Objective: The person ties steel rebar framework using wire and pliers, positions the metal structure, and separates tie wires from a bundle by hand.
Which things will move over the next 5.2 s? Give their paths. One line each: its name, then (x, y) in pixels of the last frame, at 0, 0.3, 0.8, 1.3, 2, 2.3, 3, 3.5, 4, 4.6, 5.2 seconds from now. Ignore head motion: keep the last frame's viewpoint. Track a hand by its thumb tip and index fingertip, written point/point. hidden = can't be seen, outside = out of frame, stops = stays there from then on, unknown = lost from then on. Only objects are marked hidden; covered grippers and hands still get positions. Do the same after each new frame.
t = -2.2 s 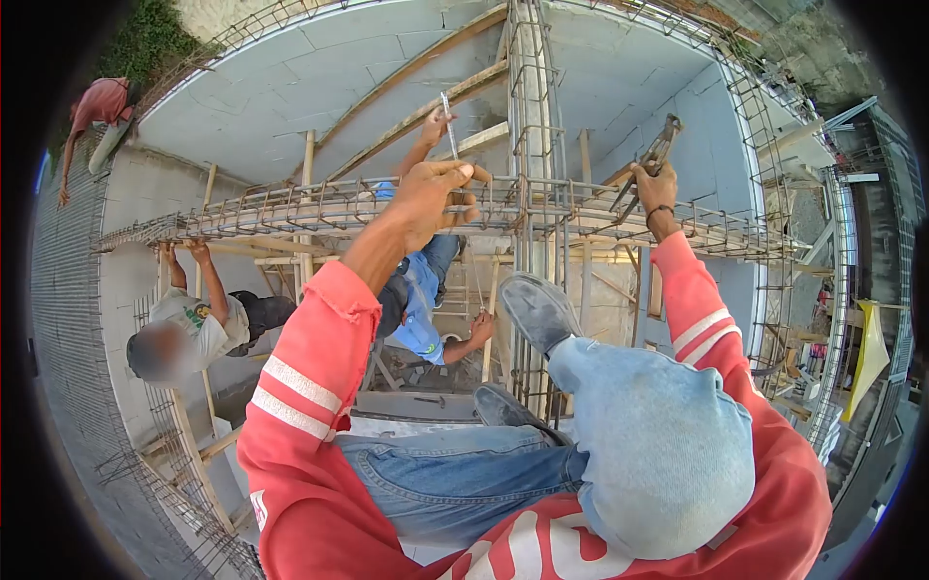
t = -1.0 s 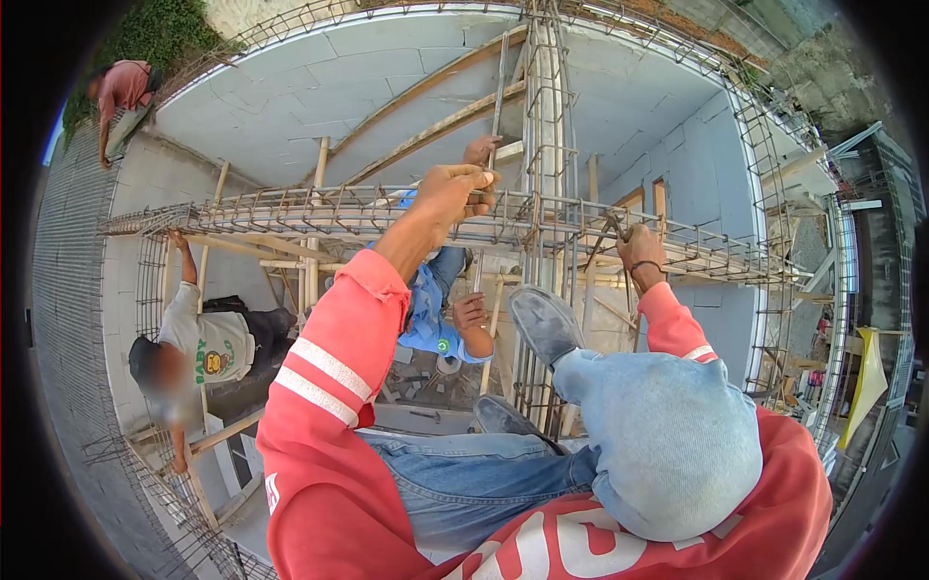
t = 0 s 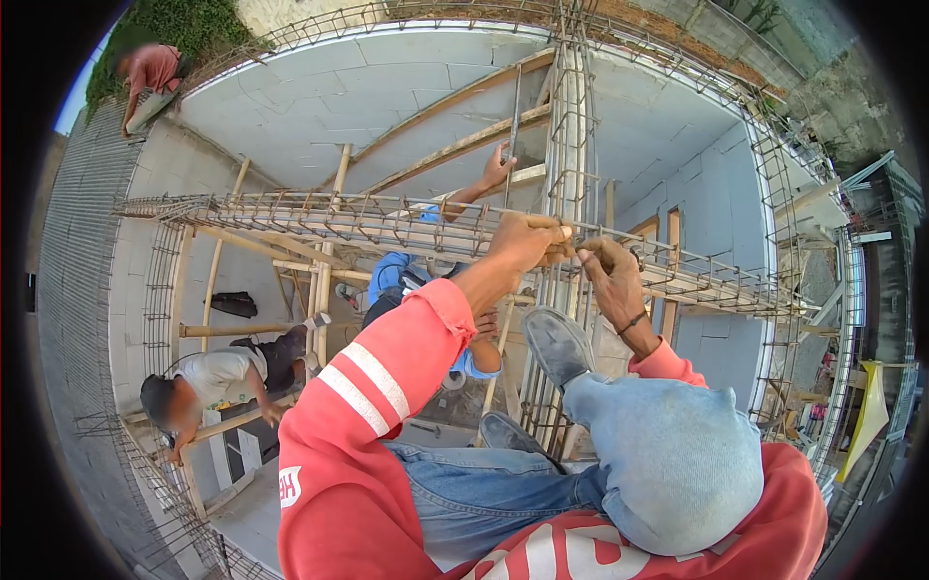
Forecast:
thin piece of tie wire: (573, 241) (594, 264) (603, 263) (672, 270) (681, 313) (680, 317) (680, 326) (684, 320) (674, 320) (613, 258) (564, 224)
left hand: (566, 230)/(568, 235) (591, 257)/(586, 259) (602, 259)/(601, 258) (665, 261)/(655, 261) (677, 304)/(673, 304) (678, 310)/(672, 313) (680, 309)/(675, 310) (682, 320)/(678, 319) (652, 344)/(651, 334) (605, 247)/(602, 252) (557, 217)/(541, 215)
right hand: (581, 253)/(580, 251) (601, 275)/(596, 282) (611, 261)/(608, 260) (678, 274)/(674, 282) (690, 317)/(686, 321) (691, 319)/(686, 323) (686, 328)/(681, 328) (696, 322)/(693, 327) (698, 319)/(693, 321) (627, 269)/(625, 268) (575, 232)/(579, 232)

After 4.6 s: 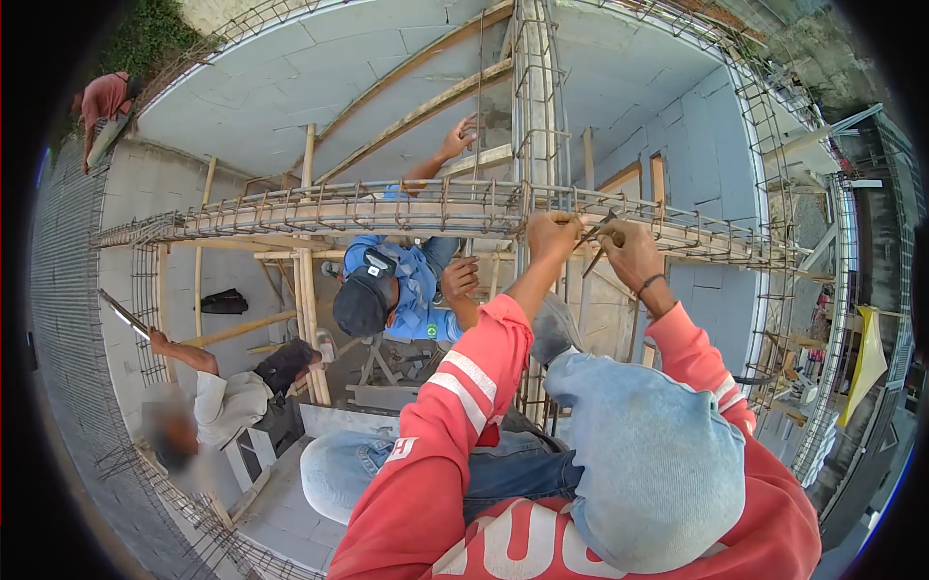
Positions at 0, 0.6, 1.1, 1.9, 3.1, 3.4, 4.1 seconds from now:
metal pincer pliers: (599, 239) (599, 239) (599, 239) (599, 239) (607, 235) (616, 219) (597, 183)
thin piece of tie wire: (589, 225) (534, 188) (533, 182) (526, 156) (545, 182) (546, 184) (538, 187)
left hand: (580, 213)/(577, 218) (527, 180)/(509, 179) (528, 169)/(522, 170) (543, 185)/(522, 149) (542, 182)/(540, 176) (542, 184)/(540, 176) (534, 192)/(526, 178)
right hand: (605, 236)/(603, 235) (547, 197)/(551, 196) (544, 195)/(545, 195) (539, 166)/(540, 162) (606, 228)/(623, 233) (629, 201)/(633, 202) (623, 194)/(607, 173)

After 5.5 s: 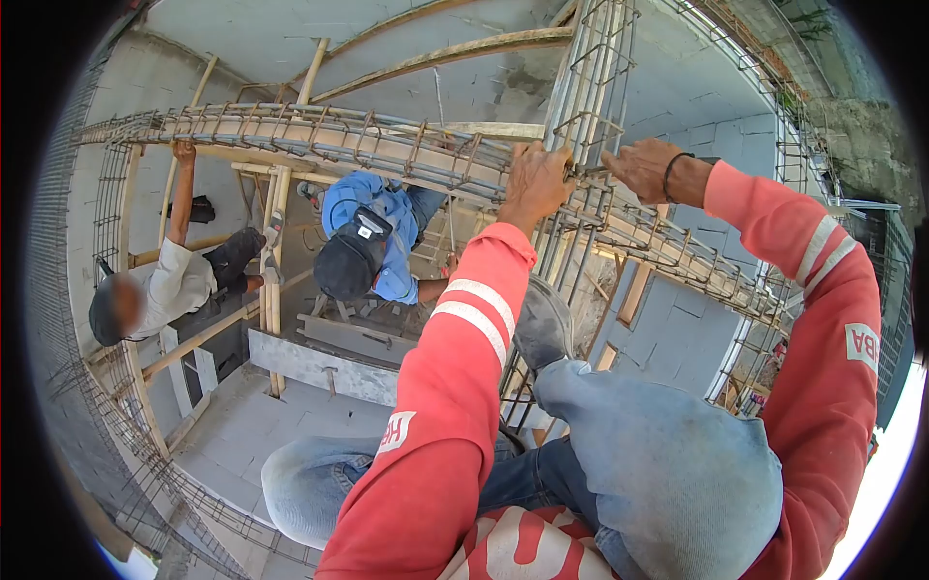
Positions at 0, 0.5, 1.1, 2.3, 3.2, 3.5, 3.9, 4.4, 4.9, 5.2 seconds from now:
metal pincer pliers: (617, 168) (623, 178) (627, 165) (621, 152) (626, 167) (619, 153) (626, 152) (610, 152) (615, 145) (618, 147)
right hand: (633, 178)/(621, 162) (642, 194)/(640, 184) (654, 176)/(660, 165) (657, 152)/(650, 133) (662, 192)/(670, 177) (652, 152)/(639, 121) (637, 157)/(673, 156) (653, 152)/(653, 130) (662, 143)/(665, 121) (679, 152)/(675, 134)

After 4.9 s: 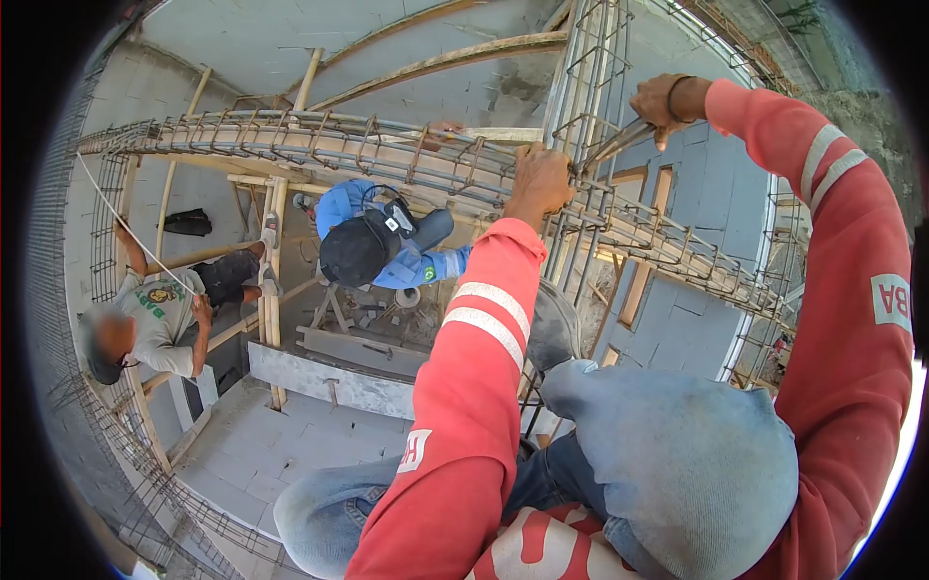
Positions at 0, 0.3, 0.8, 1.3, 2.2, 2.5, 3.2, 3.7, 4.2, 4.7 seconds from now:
metal pincer pliers: (615, 145) (619, 147) (613, 145) (616, 140) (638, 158) (534, 236) (479, 325) (429, 176) (398, 180) (493, 158)
left hand: (573, 191)/(567, 167) (572, 190)/(566, 165) (574, 191)/(567, 167) (572, 189)/(565, 168) (556, 151)/(538, 91) (477, 195)/(477, 201) (389, 346)/(403, 356) (368, 371)/(383, 378) (353, 383)/(367, 390) (336, 385)/(349, 391)
right hand: (661, 142)/(663, 120) (678, 150)/(674, 132) (650, 121)/(629, 103) (644, 143)/(666, 131) (691, 217)/(659, 203) (572, 316)/(554, 293) (511, 339)/(496, 314) (448, 202)/(448, 173) (418, 192)/(421, 169) (503, 198)/(516, 178)

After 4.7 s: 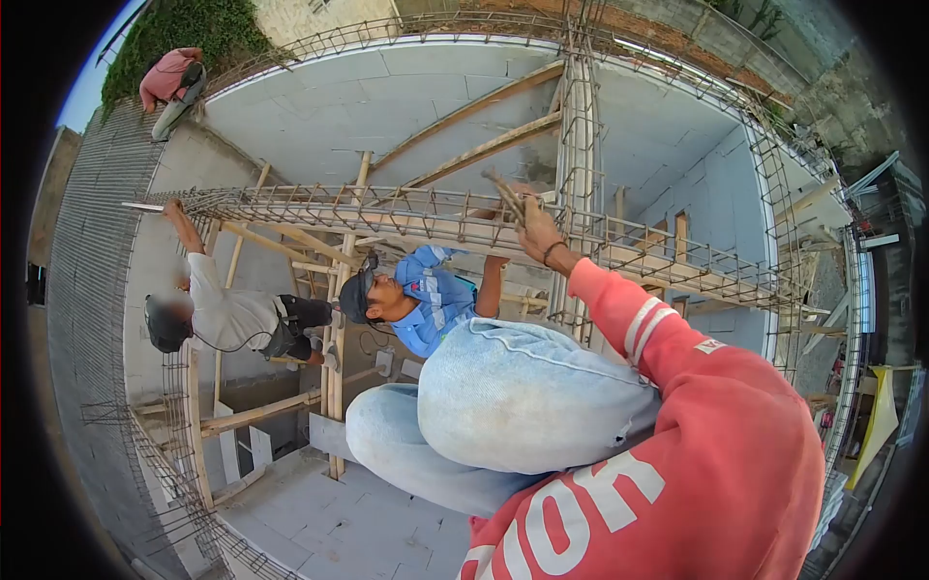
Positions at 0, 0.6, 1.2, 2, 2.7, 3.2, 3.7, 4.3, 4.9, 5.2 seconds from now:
metal pincer pliers: (511, 200) (668, 236) (668, 239) (671, 240) (671, 245) (671, 243) (667, 243) (667, 242) stops
left hand: (403, 394)/(413, 401) (460, 208)/(451, 211) (461, 242)/(456, 242) (473, 241)/(466, 241) (477, 240)/(468, 240) (471, 243)/(464, 245) (466, 257)/(457, 261) (481, 244)/(470, 250) (459, 251)/(450, 260) (456, 249)/(448, 256)
right hand: (522, 225)/(529, 211) (668, 252)/(681, 246) (664, 258)/(679, 249) stops

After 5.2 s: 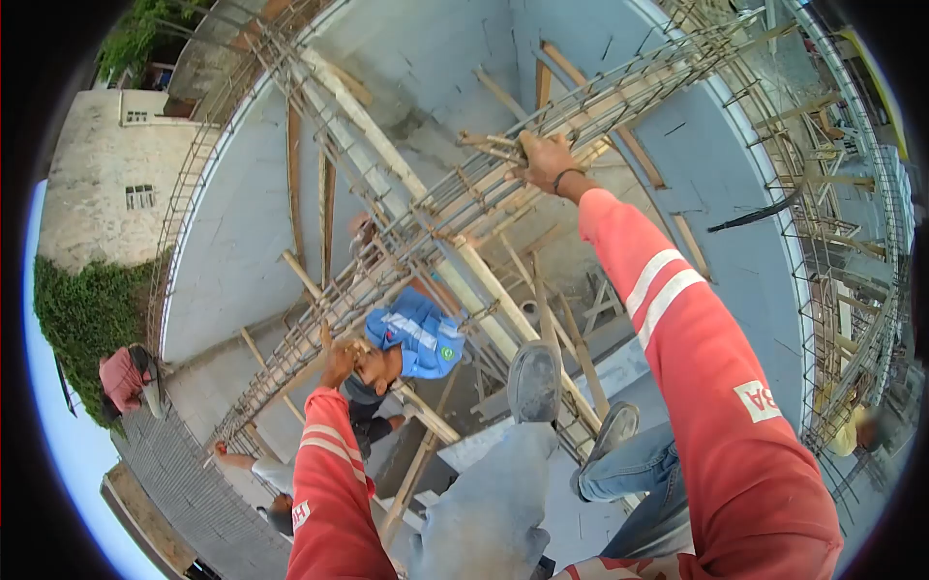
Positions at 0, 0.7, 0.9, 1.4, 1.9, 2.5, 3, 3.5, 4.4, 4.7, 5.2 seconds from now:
metal pincer pliers: (498, 146) (564, 129) (628, 132) (703, 80) (641, 95) (649, 117) stops
bundle of dark tie wires: (765, 212) (765, 212) (765, 212) (765, 212) (765, 212) (770, 208) (851, 238) (796, 257) (804, 280) (811, 285) (836, 289)
left hand: (352, 344)/(356, 349) (441, 251)/(448, 250) (526, 206)/(528, 203) (593, 135)/(574, 88) (583, 129)/(574, 87) (581, 125)/(573, 86) (587, 133)/(572, 86) (775, 212)/(766, 209) (815, 229)/(809, 216) (823, 234)/(815, 226) (847, 262)/(838, 241)
right hand: (506, 178)/(524, 150) (541, 146)/(552, 137) (608, 142)/(614, 134) (677, 72)/(684, 67) (624, 98)/(636, 84) (770, 186)/(779, 180) (889, 185)/(897, 187) (775, 247)/(784, 218) (803, 251)/(797, 246) (816, 262)/(808, 257) (832, 277)/(821, 271)

